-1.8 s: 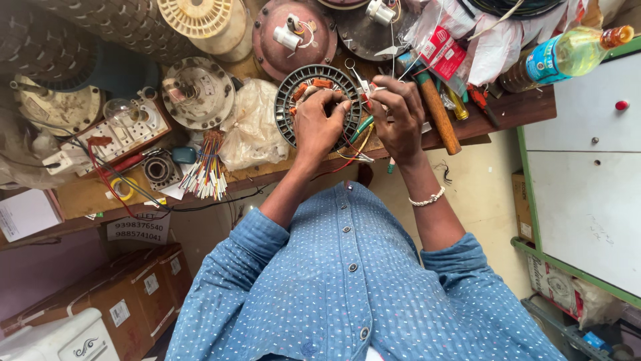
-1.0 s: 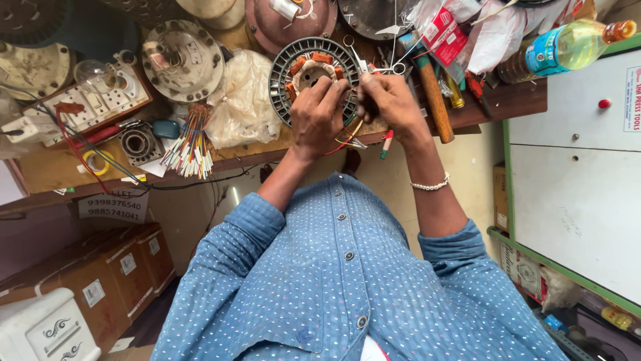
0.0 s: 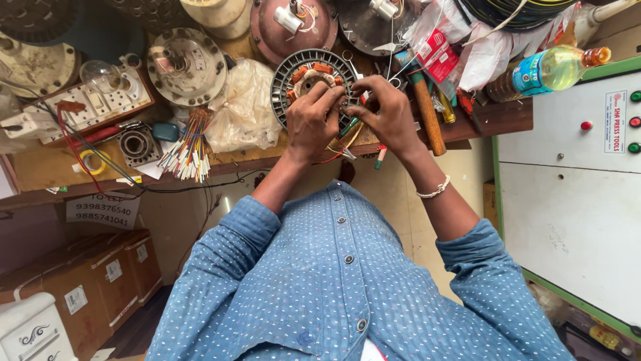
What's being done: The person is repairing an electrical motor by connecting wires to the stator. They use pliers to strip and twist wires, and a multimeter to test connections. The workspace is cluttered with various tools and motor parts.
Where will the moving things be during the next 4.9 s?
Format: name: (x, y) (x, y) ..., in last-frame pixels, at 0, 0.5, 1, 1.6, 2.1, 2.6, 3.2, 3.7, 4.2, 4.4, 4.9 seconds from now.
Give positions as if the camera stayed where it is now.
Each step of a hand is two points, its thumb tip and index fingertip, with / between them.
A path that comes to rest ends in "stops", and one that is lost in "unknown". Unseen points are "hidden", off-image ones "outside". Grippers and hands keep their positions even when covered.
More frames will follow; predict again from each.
red lead wire with white sleeve: hidden hidden hidden hidden hidden hidden hidden hidden (335, 125) (333, 124) (347, 109)
yellow lead wire with white sleeve: hidden hidden hidden hidden hidden hidden hidden hidden hidden (329, 151) (380, 137)
left hand: (341, 99)/(344, 89) (339, 100)/(339, 92) (341, 107)/(349, 92) (344, 108)/(345, 101) (348, 111)/(348, 101) (344, 108)/(343, 98) (349, 104)/(351, 95) (350, 105)/(349, 101) (313, 89)/(301, 70) (256, 72)/(252, 66) (286, 102)/(290, 103)
right hand: (354, 105)/(359, 90) (353, 100)/(352, 93) (359, 96)/(355, 98) (358, 109)/(361, 100) (357, 109)/(361, 100) (361, 105)/(362, 99) (359, 107)/(363, 95) (360, 103)/(362, 109) (361, 133)/(358, 134) (334, 163)/(335, 144) (374, 144)/(374, 141)

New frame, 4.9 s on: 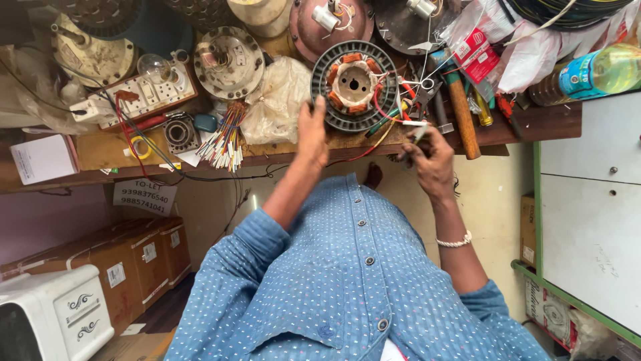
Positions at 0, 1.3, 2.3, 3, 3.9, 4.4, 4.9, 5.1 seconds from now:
copper-wound stator in round black housing: (354, 84) (350, 83) (350, 83) (342, 92) (355, 86) (355, 86) (359, 84) (362, 83)
red lead wire with white sleeve: (381, 108) (341, 86) (350, 72) stops
yellow lead wire with white sleeve: (413, 138) (349, 140) (363, 132) (295, 56) (343, 75) (378, 69) (389, 83) (389, 91)
left hand: (320, 99)/(324, 100) (315, 86)/(306, 78) (321, 92)/(291, 64) (296, 69)/(302, 59) (336, 90)/(343, 83) (372, 86)/(372, 75) (388, 91)/(391, 75) (386, 94)/(390, 83)
right hand: (406, 145)/(406, 142) (390, 144)/(393, 139) (401, 122)/(401, 122) (362, 90)/(363, 73) (400, 85)/(401, 86) (402, 87)/(409, 87) (410, 94)/(412, 95) (411, 96)/(412, 96)

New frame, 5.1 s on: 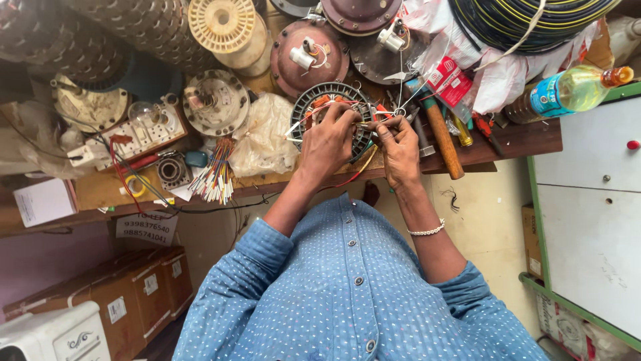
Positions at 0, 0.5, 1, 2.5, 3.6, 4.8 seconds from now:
right hand: (381, 125)/(382, 125) (383, 126)/(382, 125) (382, 128)/(382, 129) (370, 123)/(364, 115) (370, 130)/(372, 125) (369, 120)/(370, 115)

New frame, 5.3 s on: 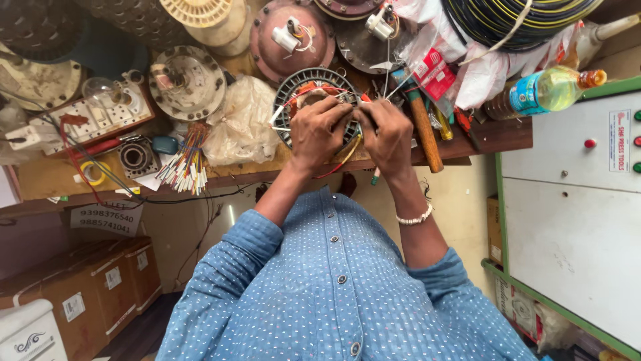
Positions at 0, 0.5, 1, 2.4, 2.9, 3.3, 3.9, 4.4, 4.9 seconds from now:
right hand: (357, 110)/(361, 105) (357, 118)/(360, 113) (356, 118)/(360, 115) (366, 113)/(359, 104) (365, 115)/(370, 104) (360, 117)/(363, 109) (357, 128)/(365, 112) (368, 117)/(361, 125) (363, 120)/(365, 118)

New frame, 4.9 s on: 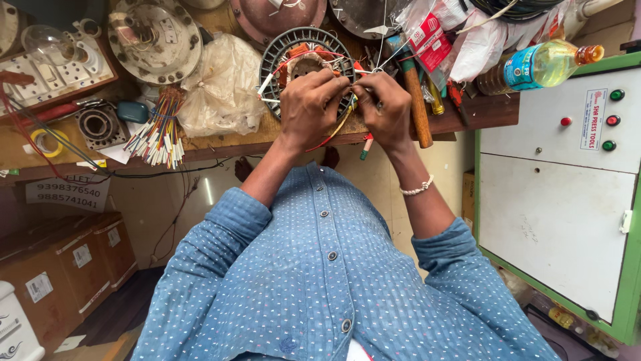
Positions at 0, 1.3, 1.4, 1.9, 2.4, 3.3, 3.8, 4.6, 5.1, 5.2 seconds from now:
left hand: (345, 90)/(346, 81) (342, 87)/(344, 77) (340, 90)/(346, 76) (343, 88)/(341, 83) (337, 85)/(341, 75) (344, 100)/(342, 91) (340, 94)/(340, 88) (339, 97)/(337, 91) (348, 111)/(336, 92) (351, 115)/(339, 92)
right hand: (356, 85)/(358, 83) (353, 85)/(355, 80) (355, 84)/(353, 89) (350, 88)/(354, 79) (352, 90)/(352, 86) (354, 93)/(358, 88) (364, 84)/(356, 95) (349, 93)/(354, 94) stops

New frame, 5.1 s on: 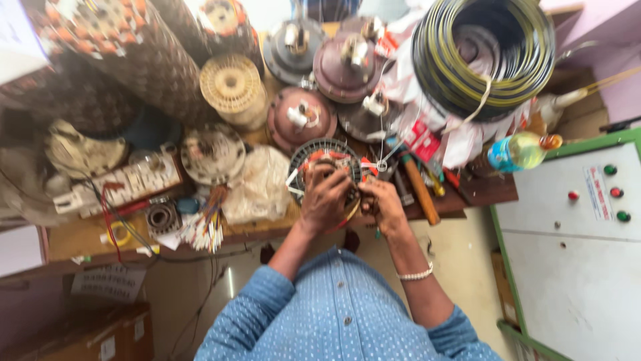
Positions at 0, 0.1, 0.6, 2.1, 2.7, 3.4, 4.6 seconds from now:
blue lead wire with white sleeve: hidden hidden hidden hidden hidden (323, 244) (333, 210)
left hand: (359, 198)/(349, 184) (361, 201)/(351, 184) (354, 191)/(355, 188) (281, 194)/(271, 179) (298, 202)/(295, 200) (296, 198)/(302, 204) (309, 213)/(308, 201)
right hand: (361, 185)/(361, 186) (362, 186)/(361, 188) (361, 192)/(363, 183) (368, 191)/(361, 181) (366, 190)/(358, 190) (363, 234)/(353, 226) (355, 217)/(355, 213)

